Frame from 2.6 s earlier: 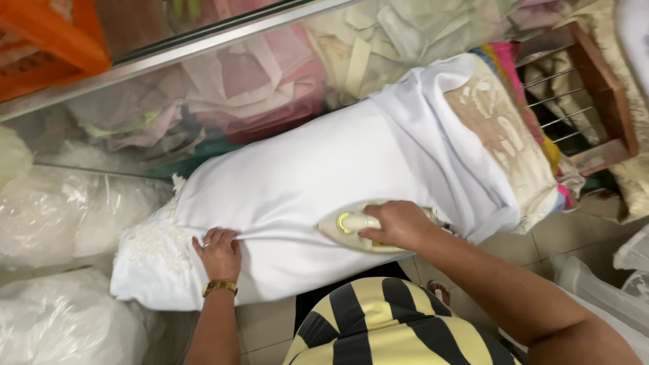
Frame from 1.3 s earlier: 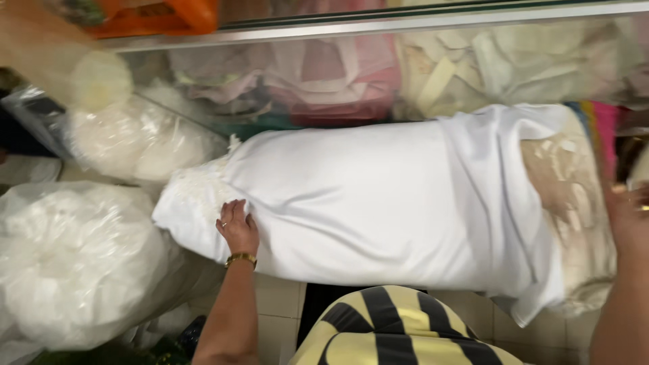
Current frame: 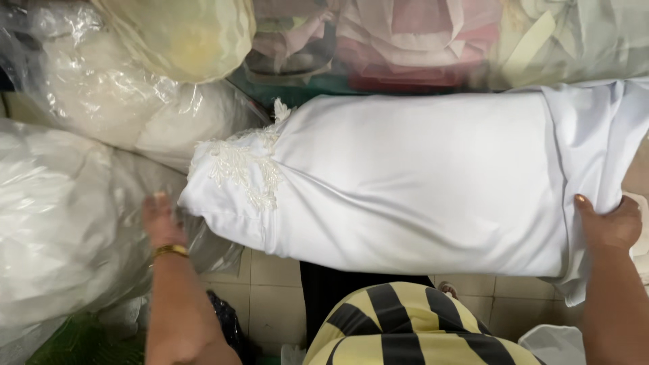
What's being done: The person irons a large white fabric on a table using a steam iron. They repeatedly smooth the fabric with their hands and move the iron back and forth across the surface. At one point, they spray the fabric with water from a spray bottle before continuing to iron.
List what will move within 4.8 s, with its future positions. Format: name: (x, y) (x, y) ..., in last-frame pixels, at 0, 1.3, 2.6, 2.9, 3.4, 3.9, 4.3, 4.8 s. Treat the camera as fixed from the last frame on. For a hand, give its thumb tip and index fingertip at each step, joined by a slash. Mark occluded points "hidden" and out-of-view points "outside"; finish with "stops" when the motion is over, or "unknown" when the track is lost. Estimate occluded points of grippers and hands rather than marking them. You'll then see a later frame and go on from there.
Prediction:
cream electric iron: hidden outside outside (514, 231) (427, 194) (306, 198) (395, 171) (397, 144)
white satin dress with lace trim: (411, 182) (435, 183) (426, 189) stops
left hand: (177, 205)/(154, 196) (277, 227)/(261, 219) (416, 272)/(419, 255) (411, 268)/(414, 255) (396, 272)/(398, 263) (395, 265)/(397, 259) (391, 262)/(396, 255) (388, 264)/(397, 258)
right hand: (578, 197)/(615, 201) outside outside (510, 234)/(516, 212) (426, 193)/(428, 172) (298, 203)/(297, 186) (401, 164)/(400, 142) (401, 138)/(400, 119)

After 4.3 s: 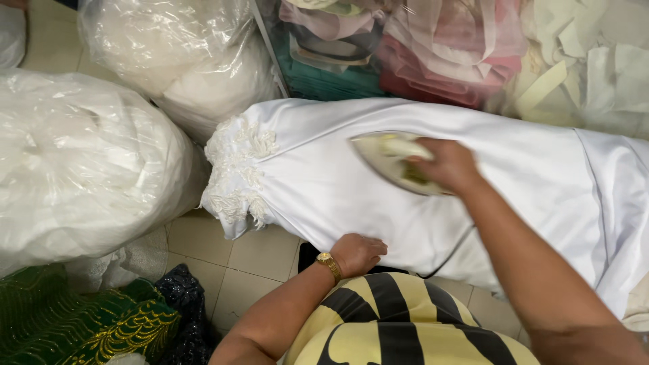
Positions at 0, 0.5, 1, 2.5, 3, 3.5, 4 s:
cream electric iron: (408, 162) (413, 140) (311, 153) (392, 186) (340, 180) (517, 185) (526, 233)
left hand: (380, 257)/(386, 252) (376, 261)/(385, 256) (373, 259)/(382, 255) (354, 265)/(361, 260) (337, 260)/(344, 253) (369, 222)/(376, 214) (390, 206)/(391, 179)
right hand: (412, 160)/(414, 142) (416, 139)/(418, 122) (296, 164)/(304, 153) (389, 195)/(380, 172) (330, 186)/(321, 161) (519, 188)/(521, 161) (522, 248)/(533, 221)

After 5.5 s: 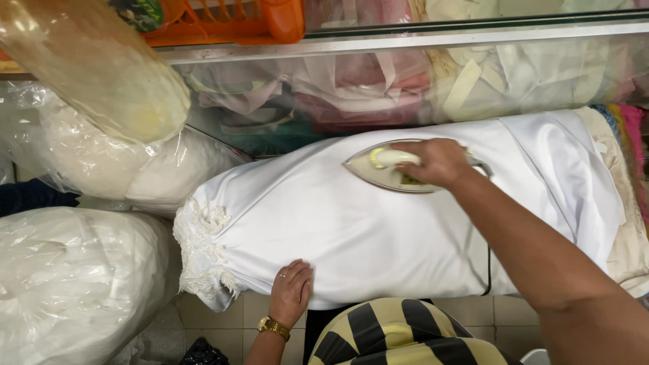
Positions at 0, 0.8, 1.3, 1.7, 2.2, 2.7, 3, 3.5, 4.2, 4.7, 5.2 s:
cream electric iron: (404, 165) (464, 200) (489, 214) (488, 205) (488, 208) (487, 208) (463, 213) (333, 190) (339, 209) (465, 243) (440, 219)
pink spray bottle with orange trigger: hidden outside outside (411, 108) (309, 279) (365, 293) (340, 301) (304, 333) (323, 334) (459, 82) hidden
left hand: (309, 279)/(312, 269) (411, 200)/(411, 188) outside (468, 88)/(485, 17) (318, 248)/(316, 239) (395, 276)/(395, 262) (355, 287)/(362, 258) (312, 323)/(315, 298) (338, 317)/(344, 291) (576, 52)/(600, 16) unknown
right hand: (399, 167)/(393, 146) (467, 197)/(471, 173) (486, 213)/(487, 192) (494, 207)/(497, 181) (501, 207)/(500, 184) (501, 207)/(500, 185) (473, 216)/(464, 191) (325, 195)/(315, 175) (324, 212)/(322, 186) (464, 252)/(459, 223) (438, 233)/(429, 212)

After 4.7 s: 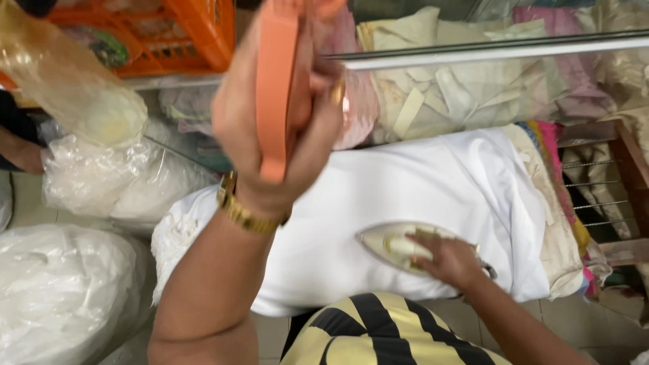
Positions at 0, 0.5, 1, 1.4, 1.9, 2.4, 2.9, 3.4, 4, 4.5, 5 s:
cream electric iron: (414, 248) (389, 227) (294, 225) (244, 245) (377, 195) (422, 253) (375, 176) (260, 211) (307, 230) (410, 210) (410, 219)
right hand: (412, 255)/(409, 230) (386, 238)/(379, 220) (285, 239)/(276, 223) (228, 258)/(224, 239) (381, 193)/(378, 171) (427, 269)/(423, 242) (379, 175)/(372, 155) (253, 219)/(242, 204) (295, 240)/(290, 217) (413, 212)/(417, 187) (410, 228)/(412, 204)

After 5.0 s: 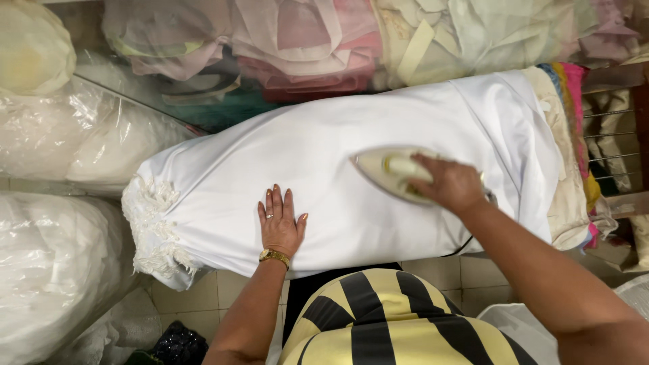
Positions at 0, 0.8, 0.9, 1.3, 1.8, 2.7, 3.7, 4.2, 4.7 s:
cream electric iron: (411, 175) (378, 181) (403, 163) (360, 133) (397, 230) (448, 243) (608, 164) stops
white satin dress with lace trim: (340, 182) (340, 182) (340, 182) (340, 182) (340, 182) (340, 182) (340, 182) (341, 183) (380, 200)
left hand: (306, 215)/(288, 192) (304, 218)/(285, 194) (305, 218)/(286, 194) (291, 214)/(274, 192) (311, 213)/(297, 187) (304, 217)/(295, 193) (294, 223)/(288, 205) (300, 262)/(298, 241) (318, 294)/(308, 300)
right hand: (411, 185)/(414, 159) (372, 189)/(372, 160) (404, 167)/(407, 139) (357, 133)/(356, 109) (393, 248)/(388, 222) (454, 224)/(449, 206) (561, 150)/(597, 139) (482, 166)/(499, 163) (552, 293)/(581, 305)

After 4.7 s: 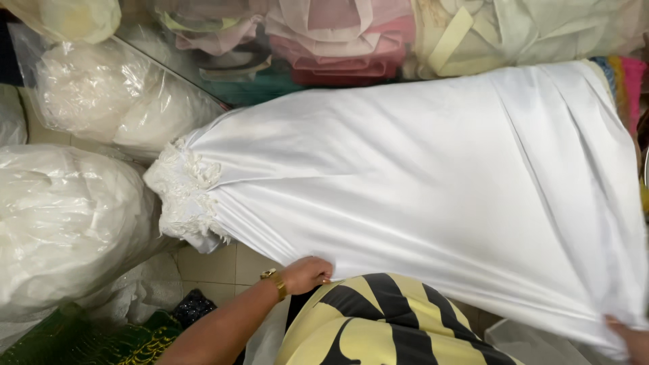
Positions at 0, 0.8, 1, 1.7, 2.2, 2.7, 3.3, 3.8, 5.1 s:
cream electric iron: outside outside outside (551, 192) (472, 207) (285, 204) (352, 218) (428, 199) (303, 175)
white satin dress with lace trim: (401, 193) (382, 171) (384, 176) (378, 169) (364, 167) stops
left hand: (327, 277)/(316, 281) (351, 257)/(356, 232) (360, 260)/(366, 234) (438, 254)/(455, 239) (346, 267)/(357, 256) (322, 269)/(328, 263) (314, 261)/(319, 255) (334, 248)/(333, 233) (347, 250)/(338, 250)
right hand: (582, 313)/(616, 331) (499, 118)/(519, 114) (517, 110)/(527, 112) unknown

